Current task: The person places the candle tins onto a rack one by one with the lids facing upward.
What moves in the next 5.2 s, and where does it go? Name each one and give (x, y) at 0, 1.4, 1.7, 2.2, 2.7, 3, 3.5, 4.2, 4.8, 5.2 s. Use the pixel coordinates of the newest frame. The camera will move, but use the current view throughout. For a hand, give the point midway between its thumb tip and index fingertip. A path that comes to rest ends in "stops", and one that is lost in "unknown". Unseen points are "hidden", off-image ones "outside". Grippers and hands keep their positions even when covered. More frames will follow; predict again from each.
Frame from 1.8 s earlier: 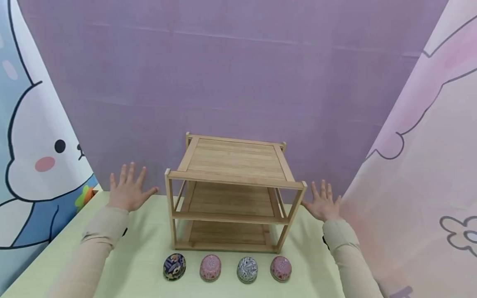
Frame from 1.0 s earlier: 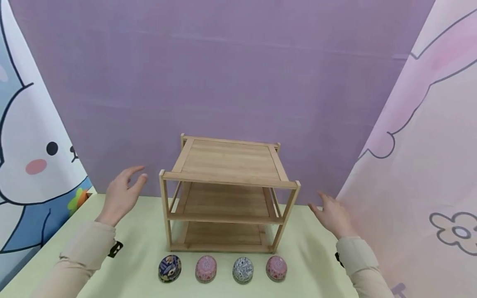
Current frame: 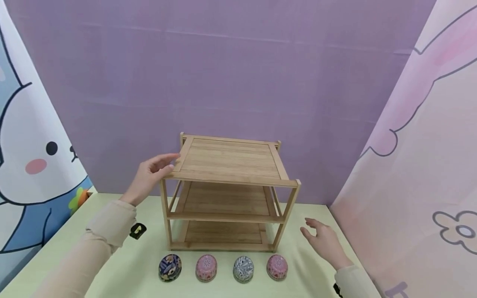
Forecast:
pink candle tin with red pattern: (277, 267) (277, 267) (277, 267) (274, 269) (274, 269) (274, 269) (276, 269) (277, 250) (271, 247) (265, 250)
right hand: (303, 224) (282, 257) (279, 261) (273, 266) (270, 266) (271, 265) (272, 265) (277, 248) (265, 248) (258, 249)

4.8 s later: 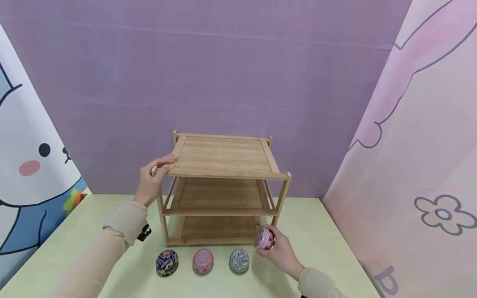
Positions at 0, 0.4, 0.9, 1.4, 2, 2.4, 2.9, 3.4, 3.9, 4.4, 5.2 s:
pink candle tin with red pattern: (265, 239) (259, 241) (255, 241) (251, 242) (243, 235) (238, 225) (230, 204) (224, 178) (214, 159) (204, 154) (191, 155)
right hand: (259, 240) (252, 241) (250, 241) (244, 241) (236, 236) (231, 226) (223, 203) (216, 177) (205, 157) (196, 152) (183, 153)

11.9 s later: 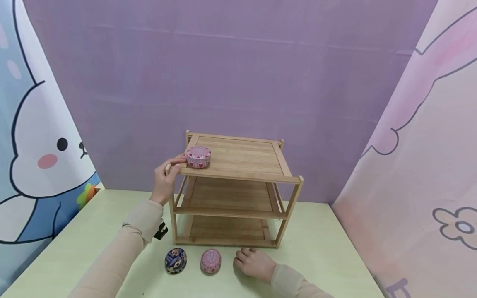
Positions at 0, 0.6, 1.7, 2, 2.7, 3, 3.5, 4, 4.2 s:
blue and white patterned candle tin: (244, 264) (244, 255) (244, 234) (244, 234) (241, 235) (242, 235) (241, 236) (241, 229) (241, 219)
right hand: (238, 263) (241, 254) (237, 235) (236, 234) (235, 237) (236, 236) (233, 236) (233, 230) (233, 221)

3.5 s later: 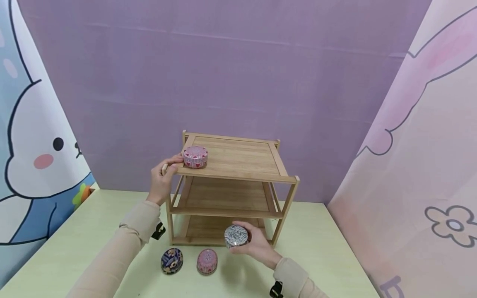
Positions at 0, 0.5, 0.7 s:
blue and white patterned candle tin: (237, 237) (236, 230) (236, 220)
right hand: (229, 237) (228, 231) (228, 222)

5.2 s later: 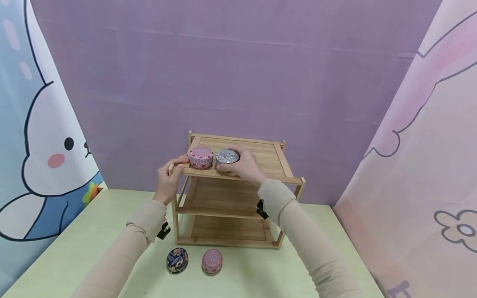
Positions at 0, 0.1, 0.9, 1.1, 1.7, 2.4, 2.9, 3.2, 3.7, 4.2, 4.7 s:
right hand: (220, 156) (221, 156) (221, 156) (221, 156) (224, 153) (238, 152) (239, 200) (234, 225) (228, 246) (228, 253) (222, 257)

